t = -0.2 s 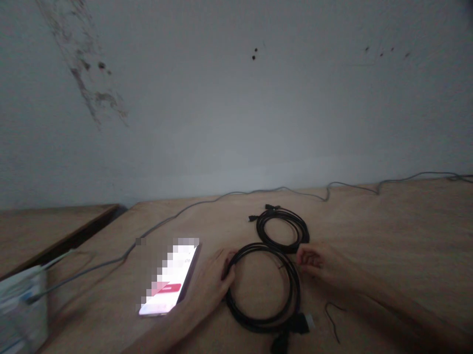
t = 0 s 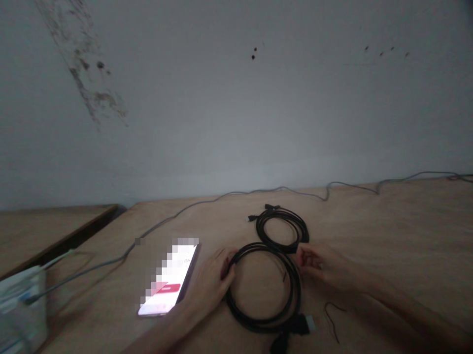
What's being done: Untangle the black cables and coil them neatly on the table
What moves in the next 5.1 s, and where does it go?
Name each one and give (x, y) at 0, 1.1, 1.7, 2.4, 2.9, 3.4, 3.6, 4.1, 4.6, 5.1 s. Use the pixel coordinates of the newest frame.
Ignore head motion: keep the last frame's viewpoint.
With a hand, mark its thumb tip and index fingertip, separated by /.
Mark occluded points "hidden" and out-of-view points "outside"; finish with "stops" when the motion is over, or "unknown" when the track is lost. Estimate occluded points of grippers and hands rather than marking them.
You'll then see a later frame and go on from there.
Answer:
black twist tie: (290, 264) (282, 262) (277, 260) (277, 257) stops
right hand: (296, 268)/(303, 269) (285, 265)/(279, 263) (284, 265)/(271, 265) (288, 270)/(276, 270) (285, 270)/(275, 271) (291, 265)/(285, 264) (288, 262)/(286, 261) (291, 263)/(282, 262) (286, 266)/(281, 266) (282, 265)/(283, 261)

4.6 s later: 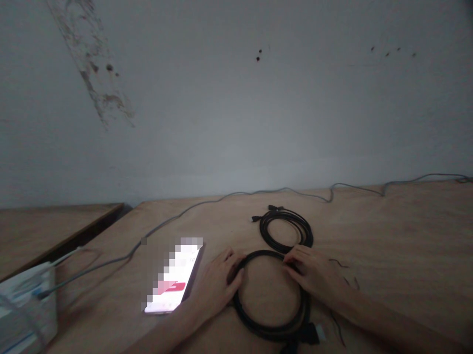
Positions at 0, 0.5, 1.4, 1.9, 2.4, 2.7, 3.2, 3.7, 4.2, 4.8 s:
right hand: (290, 267)/(285, 267) (287, 266)/(287, 262) (292, 264)/(286, 262) (293, 264)/(290, 264) (303, 264)/(300, 268) (303, 269)/(290, 257) (293, 261)/(297, 266) (297, 263)/(293, 266) (299, 263)/(292, 265) (294, 266)/(293, 268)

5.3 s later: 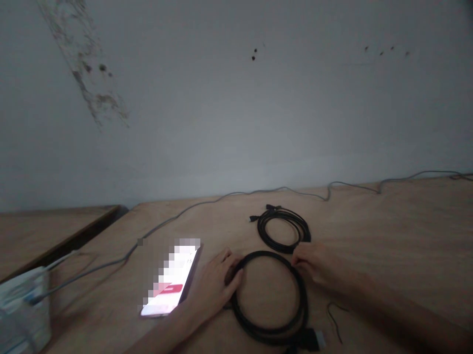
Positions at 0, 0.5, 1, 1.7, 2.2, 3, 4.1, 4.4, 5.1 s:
right hand: (300, 264)/(294, 269) (295, 266)/(283, 267) (300, 259)/(288, 265) (296, 266)/(299, 268) unknown

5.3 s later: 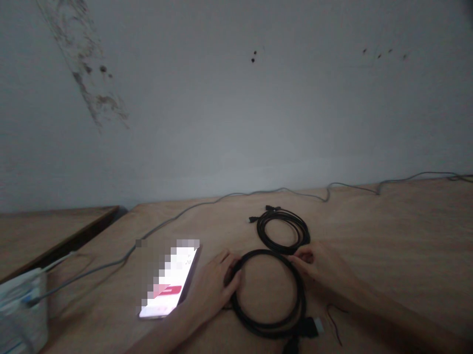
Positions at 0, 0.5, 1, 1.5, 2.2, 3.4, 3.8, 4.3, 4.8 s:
coiled black HDMI cable: (268, 294) (267, 294) (267, 293) (267, 293) (268, 294) (266, 298) (267, 303) (252, 299) (253, 284)
black twist tie: (287, 257) (285, 258) (284, 261) (288, 255) (290, 261) (289, 263) (276, 257) (262, 251) (249, 245)
left hand: (241, 271)/(244, 263) (240, 271)/(243, 263) (241, 272)/(243, 262) (240, 271)/(244, 263) (241, 271)/(243, 262) (242, 270)/(243, 263) (241, 275)/(240, 270) (224, 271)/(218, 277) (224, 275)/(218, 289)
right hand: (288, 256)/(295, 272) (293, 262)/(286, 261) (293, 262)/(286, 267) (291, 250)/(285, 253) (294, 266)/(295, 267) (294, 265)/(286, 269) (293, 259)/(287, 259) (301, 242)/(299, 245) (303, 244)/(297, 246)

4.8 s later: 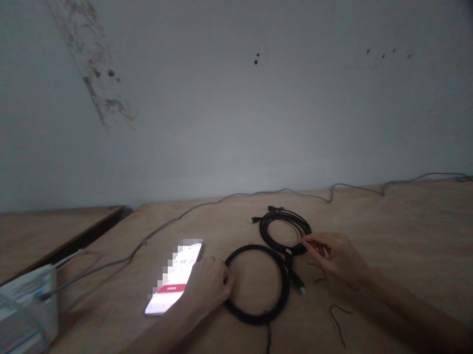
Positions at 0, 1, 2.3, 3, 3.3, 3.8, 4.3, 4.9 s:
coiled black HDMI cable: (256, 284) hidden (230, 251) (228, 246) stops
thick coiled black cable: (285, 232) (285, 232) (284, 233) (285, 234) (285, 232) (288, 236) (285, 240) (284, 253)
right hand: (306, 244)/(300, 246) (304, 245)/(302, 250) (303, 252)/(293, 246) (298, 244)/(296, 245) (301, 239)/(300, 239) (307, 234)/(303, 234) (311, 250)/(294, 249) (300, 286)/(292, 280)

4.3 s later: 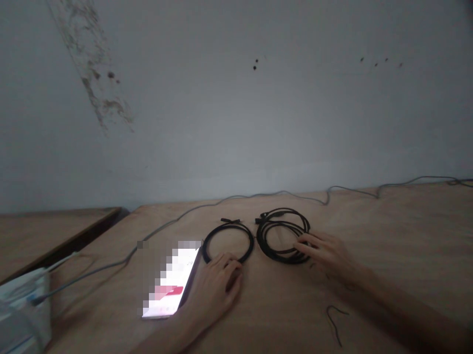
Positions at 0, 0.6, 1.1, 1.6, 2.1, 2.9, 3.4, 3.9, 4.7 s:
thick coiled black cable: (284, 242) (282, 254) (275, 258) (275, 276) (270, 300) (271, 315) (272, 317) stops
left hand: (239, 275)/(245, 273) (237, 275)/(243, 273) (235, 265)/(239, 264) (246, 275)/(252, 267) (243, 268)/(243, 274) (236, 295)/(243, 281) (253, 303)/(256, 262) (247, 288)/(251, 267) (244, 286)/(253, 268)
right hand: (309, 251)/(292, 250) (298, 288)/(290, 281) (301, 284)/(285, 280) (293, 255)/(289, 240) (292, 276)/(282, 258) (296, 259)/(288, 259) (306, 251)/(293, 250) (307, 246)/(298, 246) (315, 265)/(324, 266)

